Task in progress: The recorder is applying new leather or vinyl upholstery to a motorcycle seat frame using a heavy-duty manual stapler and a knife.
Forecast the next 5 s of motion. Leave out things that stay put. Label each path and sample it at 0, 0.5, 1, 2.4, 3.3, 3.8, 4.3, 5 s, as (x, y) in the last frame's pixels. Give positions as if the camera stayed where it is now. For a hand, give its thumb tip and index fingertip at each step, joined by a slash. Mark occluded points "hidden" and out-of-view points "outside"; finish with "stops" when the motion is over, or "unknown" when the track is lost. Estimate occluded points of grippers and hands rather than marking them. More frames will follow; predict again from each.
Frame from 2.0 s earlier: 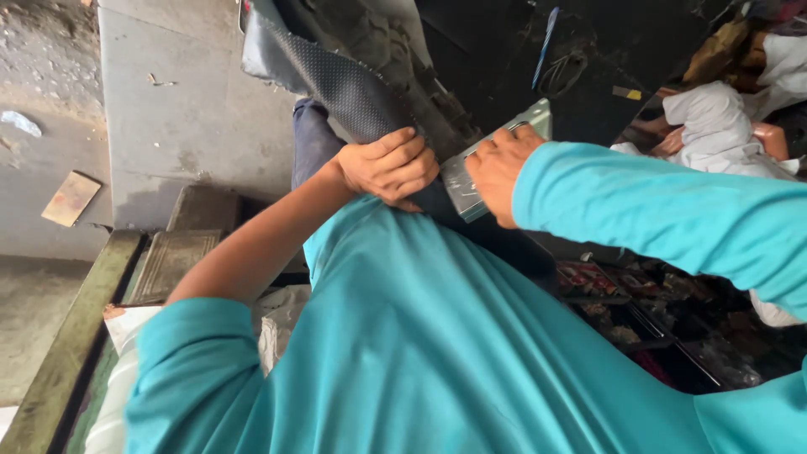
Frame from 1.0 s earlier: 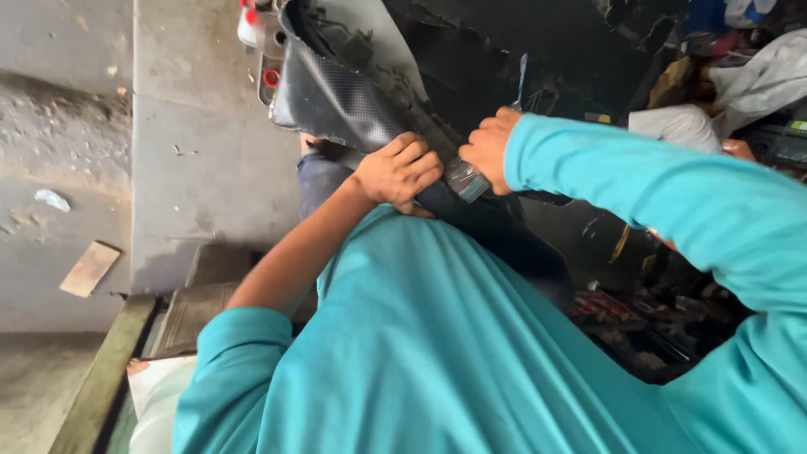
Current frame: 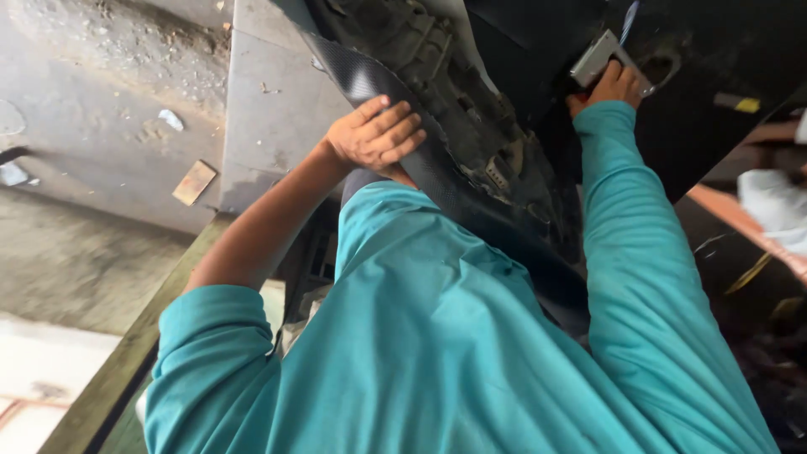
motorcycle seat with black vinyl cover: (454, 132) (456, 99) (472, 82) (470, 106) (473, 120) (463, 109) (441, 105) (448, 113)
metal staple gun: (608, 66) (665, 11) (665, 11) (665, 11) (606, 85) (512, 111) (489, 119) (508, 139)
left hand: (418, 184)/(423, 127) (427, 153)/(423, 75) (410, 76)/(407, 60) (446, 206)/(459, 155) (469, 193)/(467, 141) (476, 186)/(471, 137) (463, 191)/(459, 136) (457, 203)/(454, 117)
right hand: (575, 100)/(618, 63) (431, 110)/(445, 102) (424, 119)/(451, 105) (462, 117)/(471, 124) (570, 130)/(605, 92) (550, 147)/(525, 122) (538, 148)/(531, 123) (555, 170)/(539, 139)

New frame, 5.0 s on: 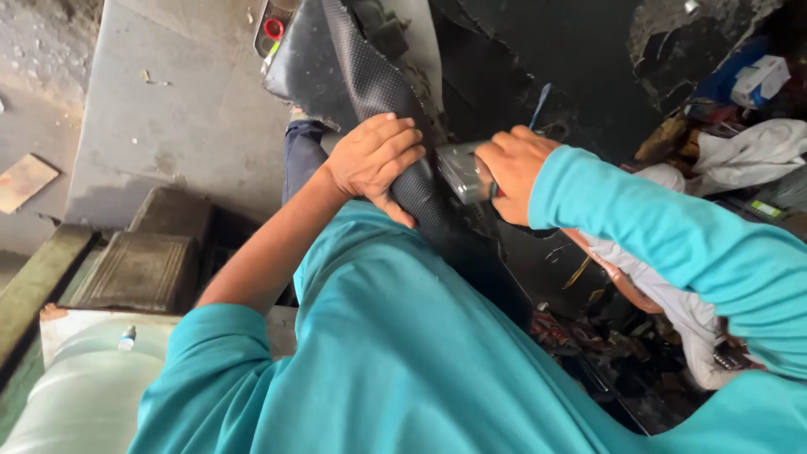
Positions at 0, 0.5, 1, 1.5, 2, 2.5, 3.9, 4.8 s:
motorcycle seat with black vinyl cover: (410, 139) (398, 124) (377, 101) (414, 139) (455, 190) (452, 207) (383, 107) (414, 102)
metal staple gun: (477, 170) (443, 154) (441, 161) (522, 156) (528, 109) (528, 109) hidden hidden
left hand: (417, 224)/(418, 144) (404, 213)/(407, 138) (400, 208)/(428, 126) (419, 205)/(419, 142) (429, 211)/(411, 156) (409, 224)/(378, 179) (339, 168)/(377, 105) (351, 167)/(370, 112)
right hand: (501, 195)/(487, 167) (467, 176)/(460, 151) (459, 168)/(454, 143) (530, 178)/(523, 147) (523, 236)/(541, 202) (536, 265)/(576, 238) (347, 178)/(345, 191) (339, 152)/(326, 164)

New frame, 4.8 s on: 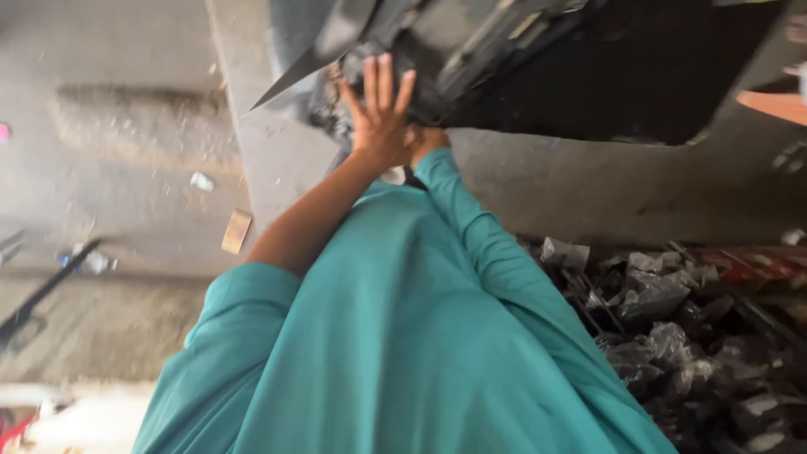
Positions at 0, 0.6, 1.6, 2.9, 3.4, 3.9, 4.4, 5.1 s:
motorcycle seat with black vinyl cover: (460, 32) (474, 9) (470, 17) (462, 38) (463, 28) (460, 24) (472, 18) (470, 14)
metal staple gun: hidden hidden (528, 116) (457, 139) (440, 128) (459, 135) (467, 127) (466, 140)
left hand: (415, 127)/(408, 66) (421, 144)/(412, 66) (421, 120)/(423, 49) (434, 133)/(421, 52) (425, 121)/(427, 59) (422, 115)/(422, 48) (429, 119)/(432, 57) (429, 123)/(427, 55)
right hand: (410, 118)/(406, 135) (608, 9)/outside (537, 140)/(525, 122) (467, 155)/(470, 141) (444, 143)/(452, 132) (471, 156)/(475, 133) (470, 142)/(476, 134) (473, 152)/(476, 137)

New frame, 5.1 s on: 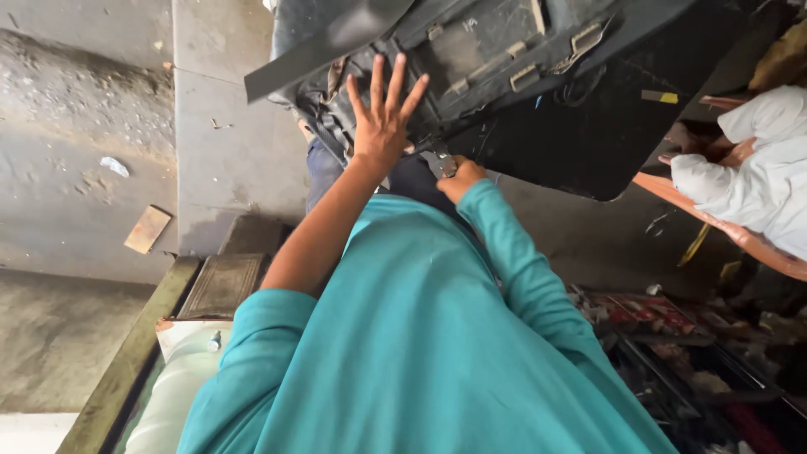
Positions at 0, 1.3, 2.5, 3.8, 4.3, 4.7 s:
motorcycle seat with black vinyl cover: (479, 44) (453, 116) (456, 132) (469, 111) (457, 109) (449, 114)
metal staple gun: (440, 164) (522, 164) (522, 164) (522, 164) (522, 164) (514, 162)
left hand: (411, 139)/(429, 71) (390, 203)/(396, 209) (398, 217)/(409, 174) (402, 197)/(421, 167) stops
right hand: (445, 177)/(450, 163) (433, 195)/(437, 197) (409, 201)/(406, 217) (398, 198)/(403, 207) (389, 197)/(395, 207) (473, 177)/(506, 166)

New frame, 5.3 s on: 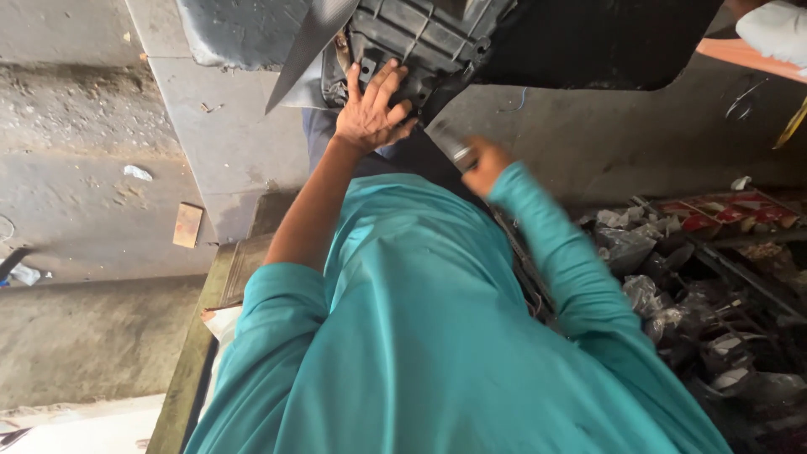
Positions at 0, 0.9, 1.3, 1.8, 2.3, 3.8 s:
motorcycle seat with black vinyl cover: (422, 25) (458, 2) (454, 12) (443, 16) (450, 36) (471, 57)
metal staple gun: (454, 145) (442, 135) (436, 134) (435, 147) (434, 146) (408, 150)
left hand: (415, 123)/(406, 102) (419, 112)/(411, 105) (416, 116)/(415, 108) (420, 118)/(416, 103) (429, 119)/(423, 105) (464, 104)/(492, 54)
right hand: (468, 169)/(468, 140) (452, 153)/(452, 126) (444, 141)/(451, 136) (444, 173)/(444, 145) (434, 161)/(441, 147) (406, 166)/(414, 158)

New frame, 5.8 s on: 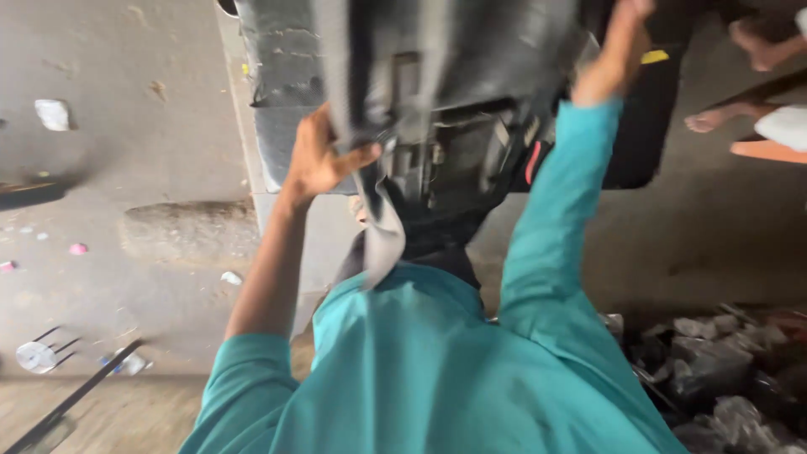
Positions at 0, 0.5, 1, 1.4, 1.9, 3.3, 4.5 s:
motorcycle seat with black vinyl cover: (454, 95) (420, 164) (366, 135) (392, 138) (409, 135) (373, 142) (370, 126)
left hand: (378, 154)/(367, 109) (358, 229)/(365, 221) (390, 152)/(373, 153) (488, 141)/(463, 107) (549, 66)/(512, 87) (508, 92)/(492, 92) (479, 138)/(481, 118)
right hand: (643, 44)/(637, 21) (295, 77)/(322, 63) (512, 170)/(533, 157) (597, 133)/(605, 108) (578, 137)/(592, 114) (475, 92)/(507, 69) (481, 66)/(498, 78)

